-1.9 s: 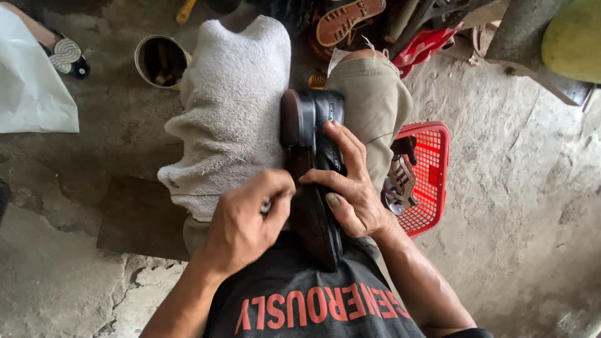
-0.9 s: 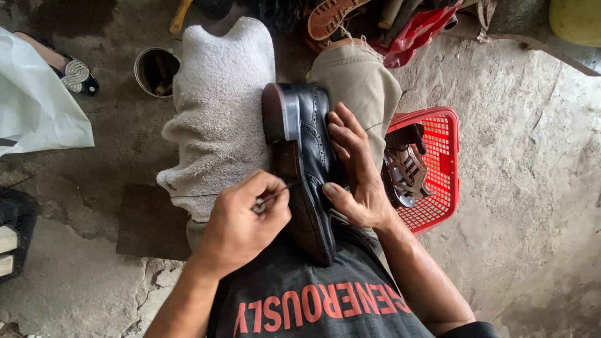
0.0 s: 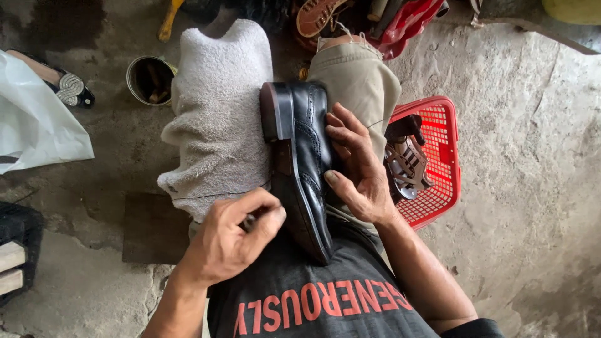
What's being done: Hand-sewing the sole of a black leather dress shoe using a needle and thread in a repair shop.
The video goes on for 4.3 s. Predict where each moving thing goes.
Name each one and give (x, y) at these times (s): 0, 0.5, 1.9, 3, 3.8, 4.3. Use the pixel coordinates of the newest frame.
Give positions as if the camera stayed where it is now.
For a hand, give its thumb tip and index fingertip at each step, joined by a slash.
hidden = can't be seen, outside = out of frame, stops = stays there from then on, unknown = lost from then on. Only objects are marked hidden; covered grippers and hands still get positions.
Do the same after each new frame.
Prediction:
black leather dress shoe: (300, 166) (300, 165) (337, 164) (354, 203) (299, 176) (298, 172)
sewing awl with hooked needle: (250, 221) (263, 194) (289, 212) (289, 245) hidden hidden
black sewing thread: (207, 196) (207, 196) (207, 196) (207, 196) (231, 199) (226, 192)
left hand: (282, 212)/(275, 226) (284, 179)/(287, 177) (291, 198)/(296, 188) (291, 235)/(295, 235) (62, 263)/(67, 264) (56, 212)/(62, 208)
right hand: (330, 174)/(330, 132) (327, 171)/(329, 130) (350, 173)/(349, 161) (370, 225)/(374, 206) (314, 162)/(306, 150) (355, 162)/(339, 137)

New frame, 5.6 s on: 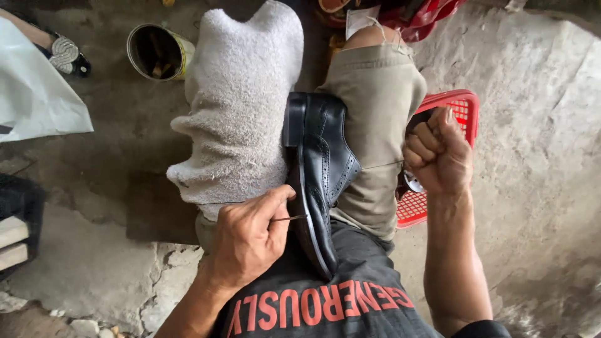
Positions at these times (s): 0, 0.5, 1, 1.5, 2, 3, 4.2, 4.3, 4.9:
black leather dress shoe: (319, 178) (317, 181) (318, 194) (332, 183) (361, 180) (369, 174) (306, 173) (307, 172) (308, 150)
sewing awl with hooked needle: (282, 219) (283, 225) (282, 243) (295, 239) (366, 288) (382, 233) (274, 210) (276, 210) (288, 186)
black sewing thread: (376, 166) (371, 163) (237, 202) stops
left hand: (277, 202)/(293, 194) (318, 245)/(287, 176) (306, 249)/(298, 186) (320, 241)/(303, 181) (381, 281)/(383, 230) (357, 257)/(380, 237) (249, 239)/(264, 212) (247, 238)/(269, 208) (265, 220)/(286, 185)
right hand: (446, 113)/(442, 137) (425, 135)/(409, 139) (351, 205)/(339, 188) (384, 212)/(363, 187) (396, 202)/(369, 166) (409, 200)/(373, 139) (312, 208)/(298, 168) (312, 217)/(294, 175) (307, 198)/(297, 170)

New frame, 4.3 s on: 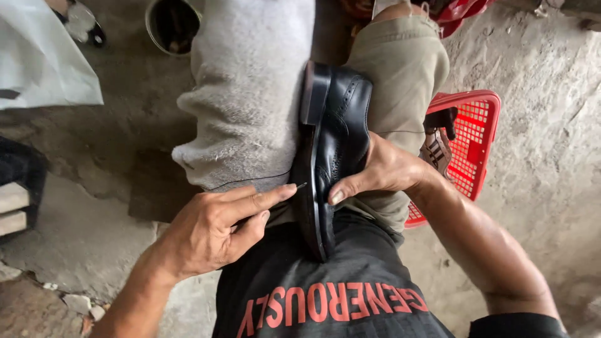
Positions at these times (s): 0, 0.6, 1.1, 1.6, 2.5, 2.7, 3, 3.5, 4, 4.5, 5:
black leather dress shoe: (329, 155) (335, 128) (335, 124) (334, 123) (331, 141) (337, 158) (334, 164) (336, 145) (349, 165) (354, 177) (341, 161)
sewing awl with hooked needle: (298, 188) (312, 165) hidden hidden hidden hidden hidden hidden hidden hidden (297, 185)
left hand: (265, 214)/(291, 185) (285, 198)/(311, 163) (296, 177)/(312, 160) (295, 178)/(311, 157) (278, 185)/(301, 160) (269, 192)/(295, 170) (270, 193)/(294, 175) (279, 188)/(306, 165) (301, 200)/(323, 179) (312, 206)/(331, 192) (295, 198)/(307, 174)
right hand: (333, 200)/(316, 156) (331, 179)/(321, 151) (329, 177)/(322, 158) (329, 175)/(324, 157) (314, 185)/(316, 165) (323, 177)/(317, 177) (317, 197)/(319, 187) (320, 184)/(326, 160) (334, 199)/(346, 177) (338, 199)/(342, 190) (335, 173)/(329, 175)

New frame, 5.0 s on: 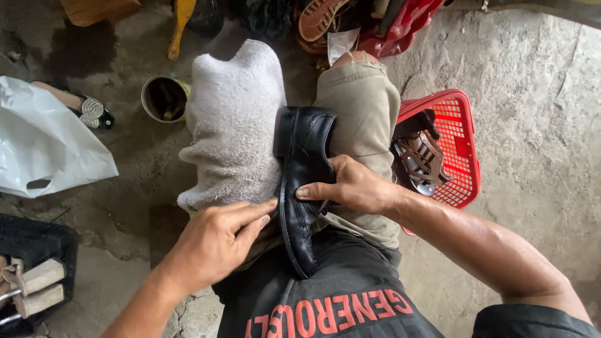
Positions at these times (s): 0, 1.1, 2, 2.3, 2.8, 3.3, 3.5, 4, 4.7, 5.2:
black leather dress shoe: (304, 183) (304, 170) (304, 168) (303, 173) (307, 174) (304, 175) (304, 174) (310, 170) (338, 185) (339, 185)
sewing awl with hooked needle: (268, 211) (218, 195) (262, 224) (269, 226) (267, 225) (268, 224) (267, 228) (300, 250) (339, 228) (349, 234)
left hand: (267, 223)/(276, 200) (264, 224)/(213, 231) (285, 246)/(273, 203) (295, 246)/(276, 197) (291, 242)/(278, 196) (288, 239)/(277, 194) (288, 240)/(277, 194) (329, 251)/(288, 203) (317, 254)/(330, 228) (327, 262)/(343, 238)
right hand: (300, 195)/(298, 197) (302, 185)/(302, 182) (329, 179)/(311, 155) (317, 181)/(306, 173) (333, 206)/(323, 186) (362, 210)/(349, 211) (337, 186)/(347, 127) (325, 196)/(317, 187) (371, 207)/(354, 173) (368, 206)/(340, 162)

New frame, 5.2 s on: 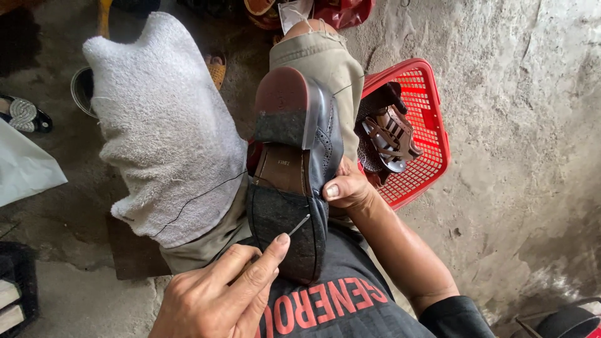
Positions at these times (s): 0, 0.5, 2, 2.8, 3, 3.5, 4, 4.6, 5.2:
black leather dress shoe: (293, 174) (281, 156) (247, 160) (250, 167) (253, 164) (253, 160) (255, 159) (246, 172) (258, 172)
sewing awl with hooked needle: (293, 231) (253, 204) hidden (201, 200) (206, 194) (208, 190) (209, 190) (196, 202) (213, 199)
black sewing thread: (197, 198) (197, 198) hidden hidden hidden (309, 133) (304, 161) hidden hidden
left hand: (271, 264)/(285, 237) (218, 243)/(245, 209) (202, 209)/(211, 189) (204, 212)/(210, 192) (206, 206)/(213, 187) (206, 202)/(215, 185) (209, 201)/(215, 182) (205, 212)/(211, 201) (215, 212)/(215, 192)
right hand: (325, 194)/(294, 148) (285, 181)/(272, 155) (319, 125)/(322, 110) (308, 157)/(306, 144) (287, 137)/(284, 112) (318, 142)/(312, 124) (343, 171)/(337, 179) (249, 156)/(246, 166) (268, 178)/(275, 190)

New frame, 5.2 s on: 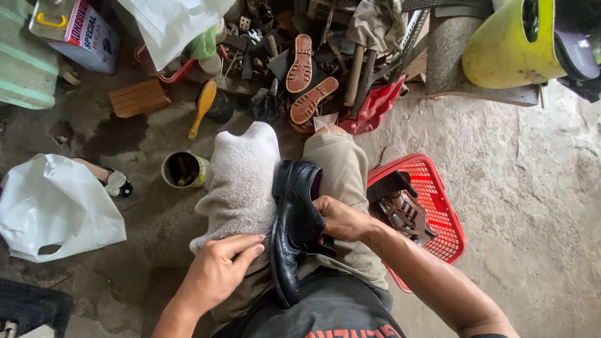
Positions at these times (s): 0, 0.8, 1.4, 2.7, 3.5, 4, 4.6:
sewing awl with hooked needle: (263, 241) hidden hidden hidden hidden (239, 259) (179, 288)
black sewing thread: hidden hidden hidden hidden (249, 241) (254, 238) (235, 250)
left hand: (263, 251)/(265, 237) (267, 249)/(271, 234) (265, 247)/(270, 238) (269, 265)/(233, 263) (222, 249)/(230, 267) (254, 262)/(245, 280) (204, 279)/(206, 278)
right hand: (304, 231)/(309, 240) (301, 235)/(302, 237) (303, 231)/(306, 235) (323, 222)/(308, 227) (315, 202)/(317, 205) (277, 232)/(265, 212) (296, 231)/(289, 194)

